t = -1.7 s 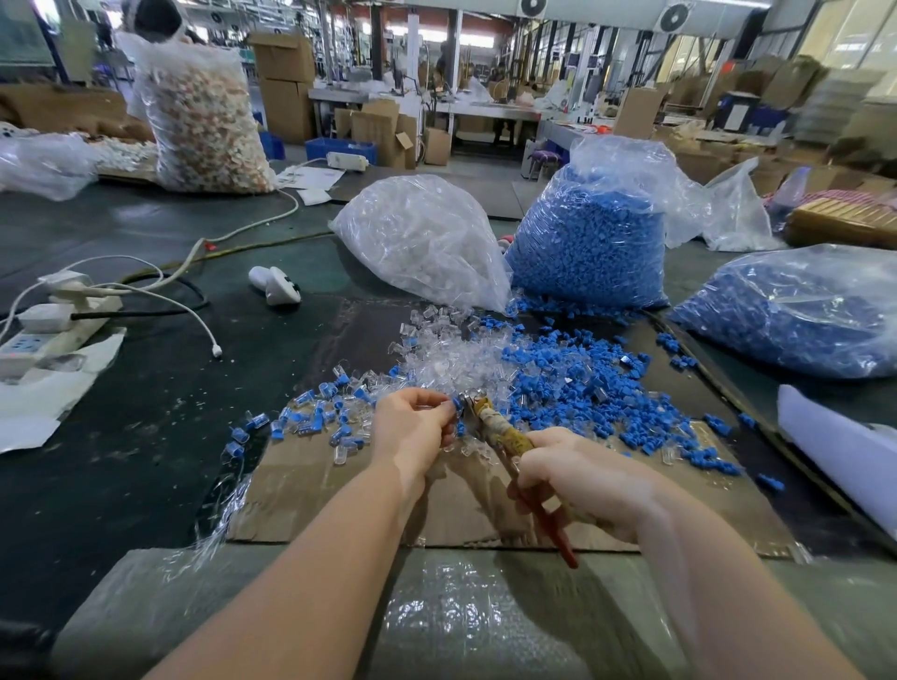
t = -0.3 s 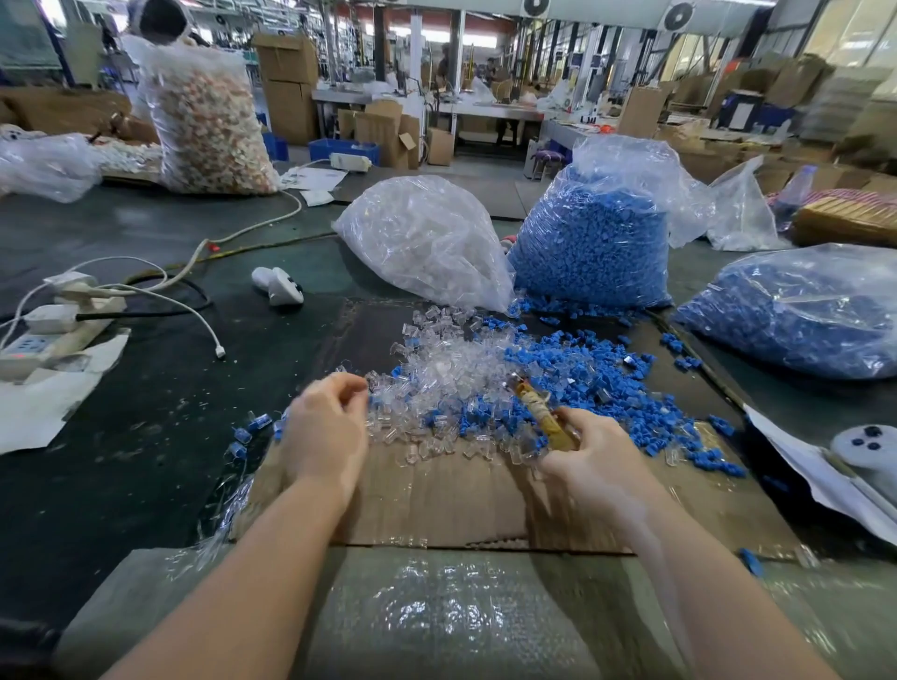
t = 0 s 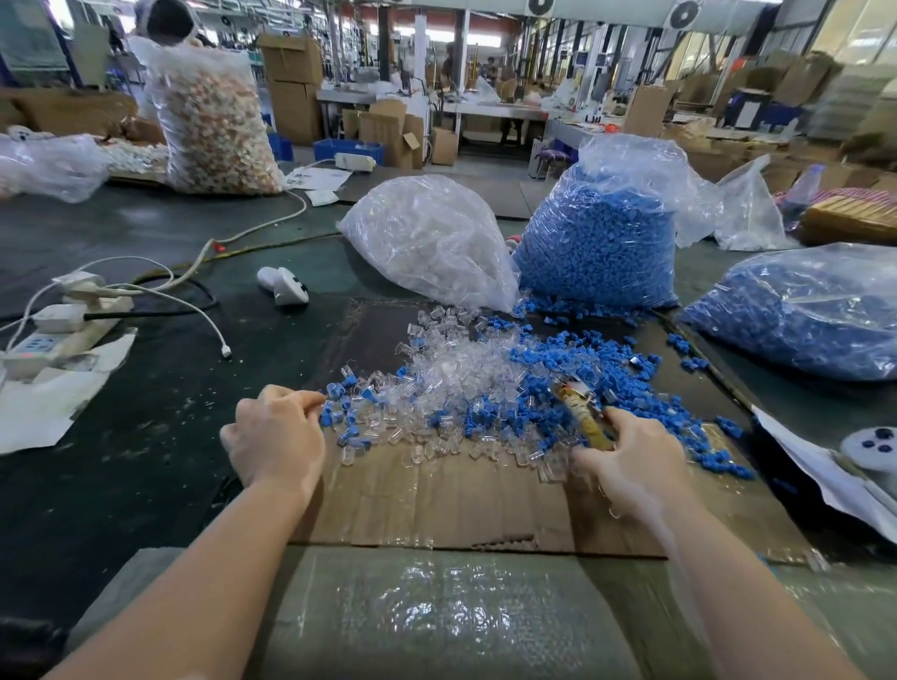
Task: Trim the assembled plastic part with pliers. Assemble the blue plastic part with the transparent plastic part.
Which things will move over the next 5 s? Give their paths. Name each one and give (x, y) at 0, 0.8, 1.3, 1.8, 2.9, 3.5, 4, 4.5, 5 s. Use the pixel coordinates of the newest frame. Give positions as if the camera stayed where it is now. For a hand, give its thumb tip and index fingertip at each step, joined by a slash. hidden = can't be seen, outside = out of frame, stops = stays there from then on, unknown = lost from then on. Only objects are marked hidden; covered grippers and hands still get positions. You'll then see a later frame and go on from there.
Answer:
red and yellow handled pliers: (600, 432) (629, 449) (629, 449) (629, 449) (629, 449) (629, 449) (629, 449) (618, 440) (617, 438)
left hand: (308, 398)/(316, 388) (506, 450)/(505, 418) (499, 447)/(494, 439) (487, 449)/(486, 443) (490, 450)/(490, 442) (485, 446)/(494, 442) (491, 452)/(492, 447) stops
right hand: (568, 443)/(601, 416) (570, 416)/(580, 391) (516, 407)/(514, 405) (515, 441)/(511, 436) (508, 457)/(512, 463) (493, 459)/(499, 446) (495, 467)/(493, 450) (575, 430)/(614, 417) (628, 461)/(650, 452)

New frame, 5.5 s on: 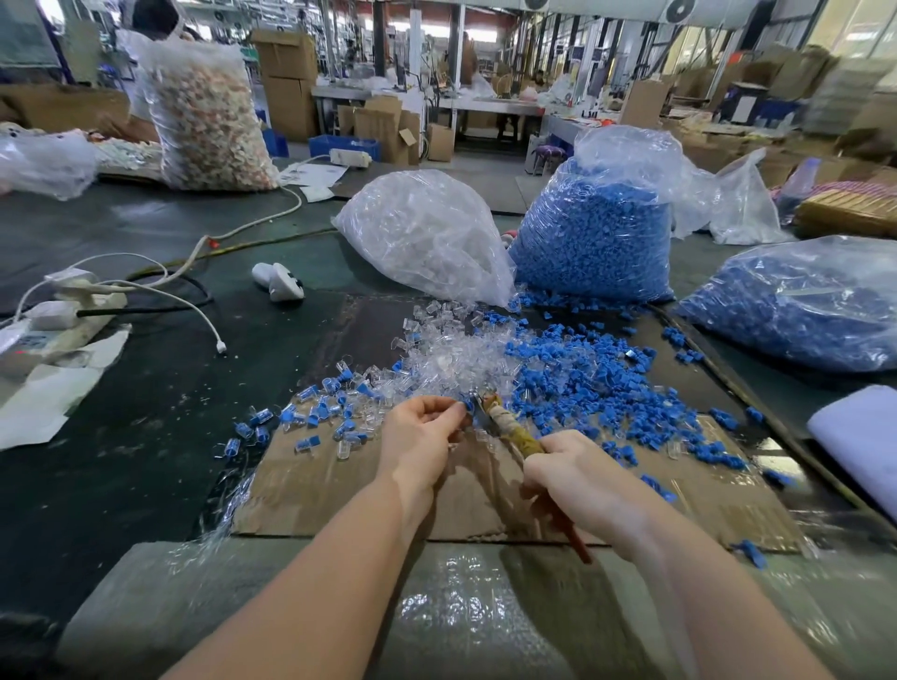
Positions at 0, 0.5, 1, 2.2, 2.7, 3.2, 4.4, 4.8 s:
red and yellow handled pliers: (527, 454) (522, 454) (524, 454) (602, 435) (613, 444) stops
left hand: (461, 407)/(462, 405) (456, 401)/(459, 403) (459, 401)/(462, 400) (433, 403)/(438, 393) (507, 449)/(509, 412) (492, 440)/(489, 409) (476, 439)/(490, 424) (484, 441)/(484, 418)
right hand: (525, 476)/(532, 480) (523, 486)/(523, 477) (517, 471)/(519, 481) (567, 432)/(610, 407) (559, 420)/(557, 391) (540, 423)/(525, 418) (519, 461)/(505, 431) (517, 471)/(505, 437)

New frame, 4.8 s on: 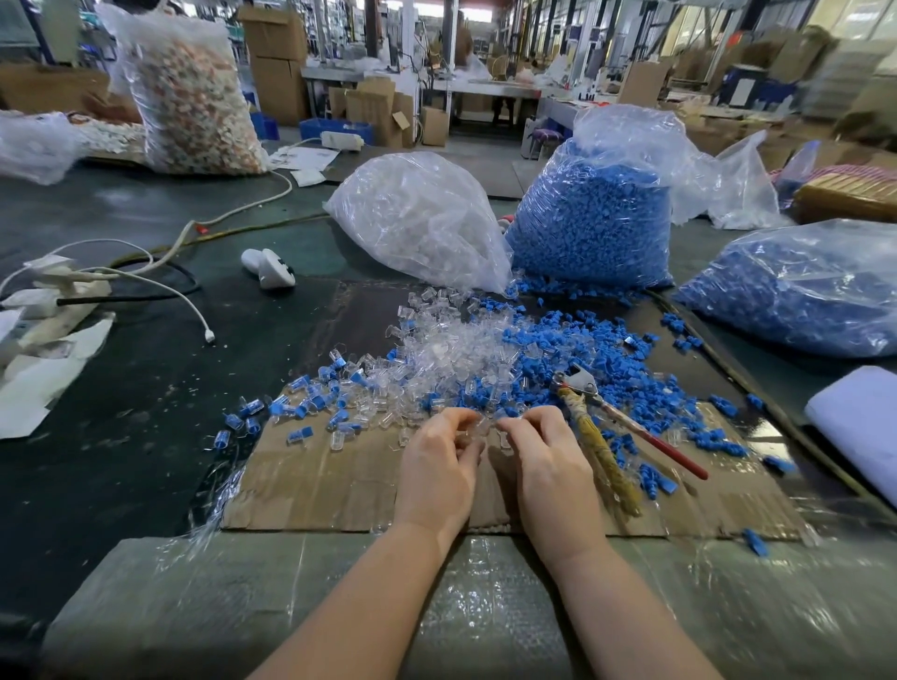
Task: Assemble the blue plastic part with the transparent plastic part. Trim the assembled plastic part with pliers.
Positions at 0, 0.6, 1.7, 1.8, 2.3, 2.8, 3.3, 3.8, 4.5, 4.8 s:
red and yellow handled pliers: (611, 435) (611, 435) (611, 435) (611, 435) (612, 434) (597, 423) (530, 452) (522, 453) (539, 437) (594, 413)
small blue plastic part: (498, 419) (503, 429) (494, 437) (494, 437) (490, 434) (483, 422) (471, 405) (468, 408) hidden hidden
small transparent plastic part: (481, 425) (484, 425) (487, 429) (487, 428) (486, 427) (478, 417) (465, 405) (462, 406) (462, 409) hidden
left hand: (482, 431)/(481, 407) (484, 430)/(490, 433) (485, 434)/(496, 430) (485, 433)/(496, 431) (484, 432)/(486, 427) (474, 421)/(478, 418) (463, 406)/(466, 409) (457, 405)/(462, 407) (458, 405)/(461, 406) (382, 377)/(387, 373)
right hand: (515, 461)/(503, 427) (508, 438)/(506, 434) (487, 452)/(488, 428) (486, 448)/(489, 428) (547, 418)/(566, 389) (585, 424)/(617, 426) (526, 465)/(542, 470) (521, 479)/(520, 477) (525, 482)/(506, 426) (582, 447)/(593, 385)

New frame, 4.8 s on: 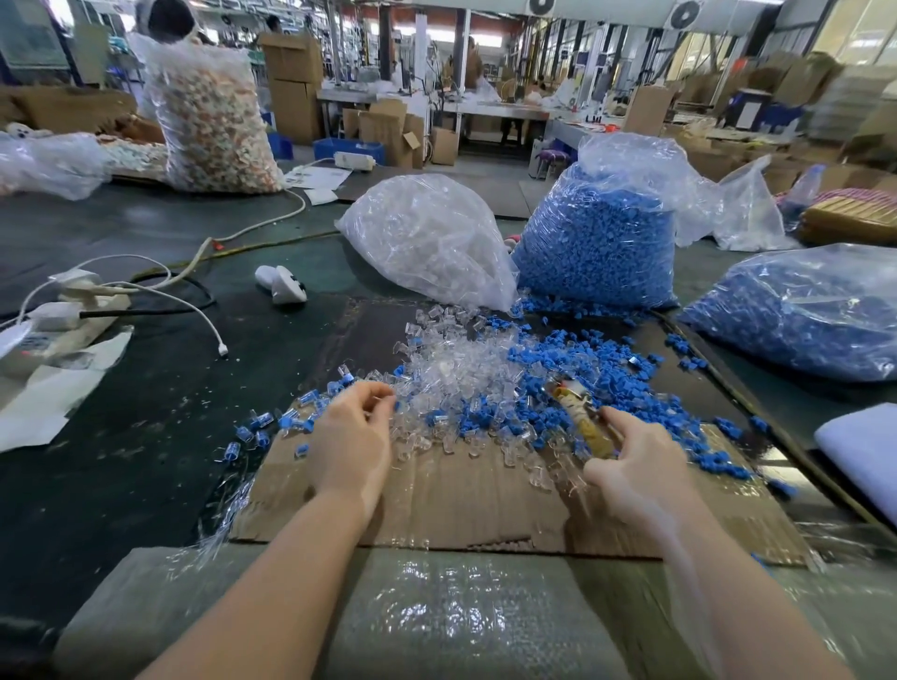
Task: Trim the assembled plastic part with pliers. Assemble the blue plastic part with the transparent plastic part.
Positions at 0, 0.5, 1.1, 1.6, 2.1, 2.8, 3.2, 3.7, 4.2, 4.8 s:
red and yellow handled pliers: (597, 433) (625, 446) (637, 448) stops
small blue plastic part: hidden hidden hidden hidden hidden hidden hidden hidden (507, 441) (492, 450)
left hand: (390, 393)/(394, 390) (338, 399)/(343, 382) (494, 444)/(496, 407) (486, 444)/(492, 416) (491, 445)/(492, 415) (492, 452)/(496, 444) (494, 453)/(498, 430) (491, 452)/(494, 447) (480, 443)/(485, 446) (479, 446)/(487, 440)
right hand: (586, 467)/(597, 405) (596, 450)/(627, 432) (561, 433)/(574, 393) (542, 429)/(532, 427) (525, 433)/(526, 438) (502, 460)/(510, 456) (508, 462)/(510, 457) (510, 460)/(510, 456) (514, 447)/(512, 449) (498, 460)/(505, 469)

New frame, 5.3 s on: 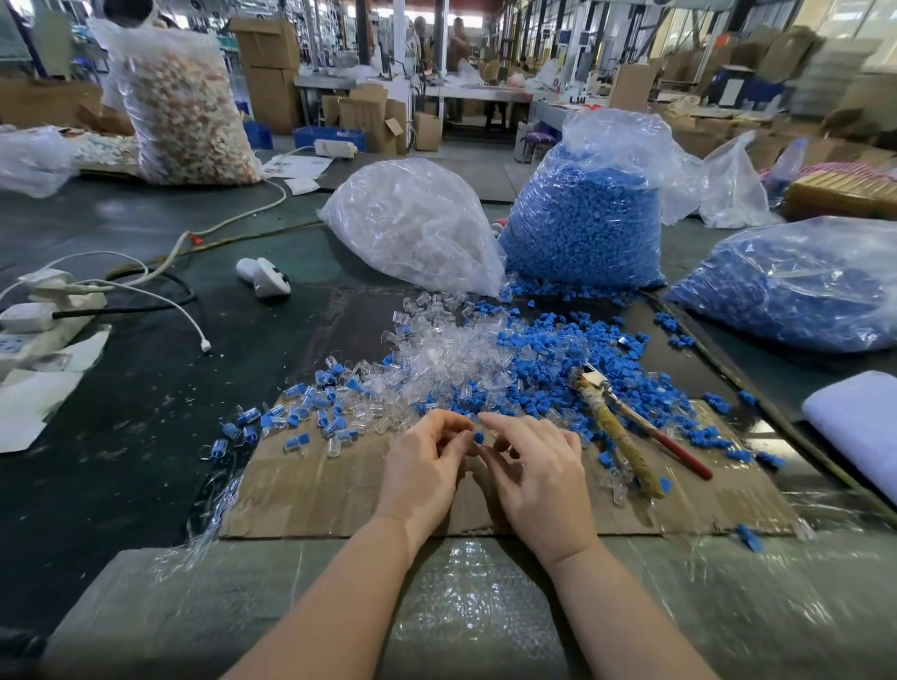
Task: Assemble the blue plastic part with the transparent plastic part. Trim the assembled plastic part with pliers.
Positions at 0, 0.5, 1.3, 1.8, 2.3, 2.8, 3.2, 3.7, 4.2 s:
red and yellow handled pliers: (626, 426) (626, 426) (613, 418) (588, 402) (505, 437) (496, 438) (500, 437) (503, 438) (514, 444)
small blue plastic part: (478, 436) (480, 440) (477, 437) (466, 412) (444, 389) (442, 389) (445, 390) (450, 393) (455, 401)
small transparent plastic part: (474, 428) (474, 431) (473, 430) (460, 408) (438, 391) (437, 391) (439, 391) (445, 393) (451, 402)
left hand: (470, 432)/(481, 426) (473, 436)/(480, 431) (472, 438)/(475, 428) (456, 413)/(460, 411) (437, 390)/(440, 391) (435, 392)/(438, 393) (439, 391)/(441, 394) (443, 390)/(449, 393) (448, 402)/(453, 402)
right hand: (482, 452)/(480, 423) (472, 443)/(476, 434) (598, 439)/(636, 432) (579, 420)/(603, 411) (512, 477)/(502, 457) (512, 479)/(504, 464) (512, 476)/(510, 468) (506, 475)/(507, 467) (508, 468)/(509, 480)

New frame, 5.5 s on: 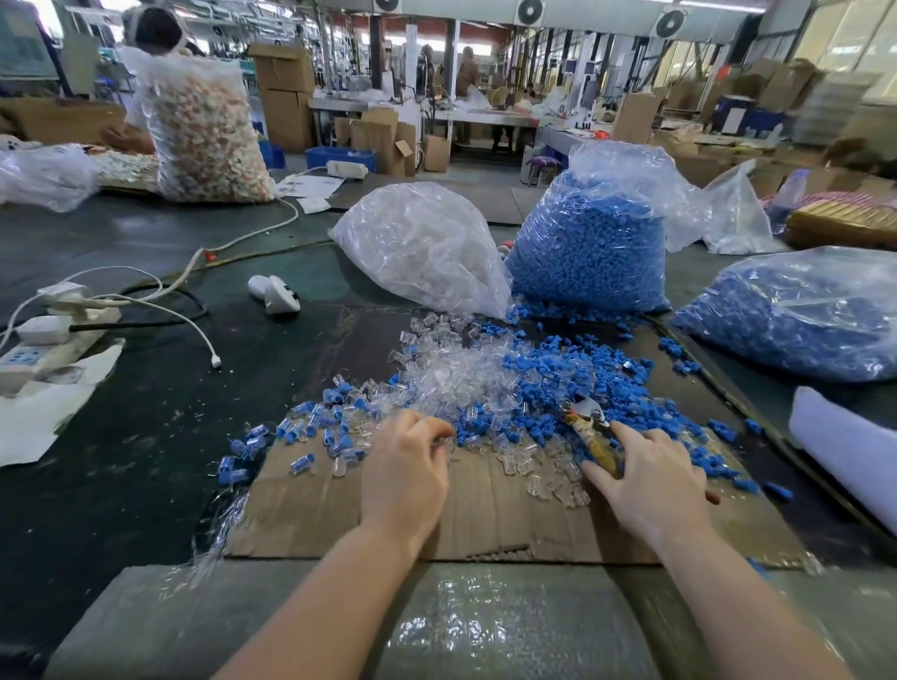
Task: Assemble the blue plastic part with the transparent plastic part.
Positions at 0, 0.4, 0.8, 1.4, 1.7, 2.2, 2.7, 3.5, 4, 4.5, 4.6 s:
red and yellow handled pliers: (605, 450) (622, 459) stops
small blue plastic part: hidden hidden hidden hidden (527, 428) (493, 454) (488, 458) stops
left hand: (447, 435)/(453, 420) (527, 477)/(538, 437) (544, 491)/(554, 462) (492, 458)/(501, 445) (480, 455)/(492, 449) stops
right hand: (578, 450)/(615, 414) (556, 434)/(564, 407) (537, 420)/(526, 427) (539, 429)/(519, 419) (524, 427)/(522, 421) (496, 461)/(498, 462) (487, 471)/(492, 452) (486, 472)/(492, 474) (487, 475)/(483, 456) (487, 473)/(492, 446) (514, 456)/(532, 426)

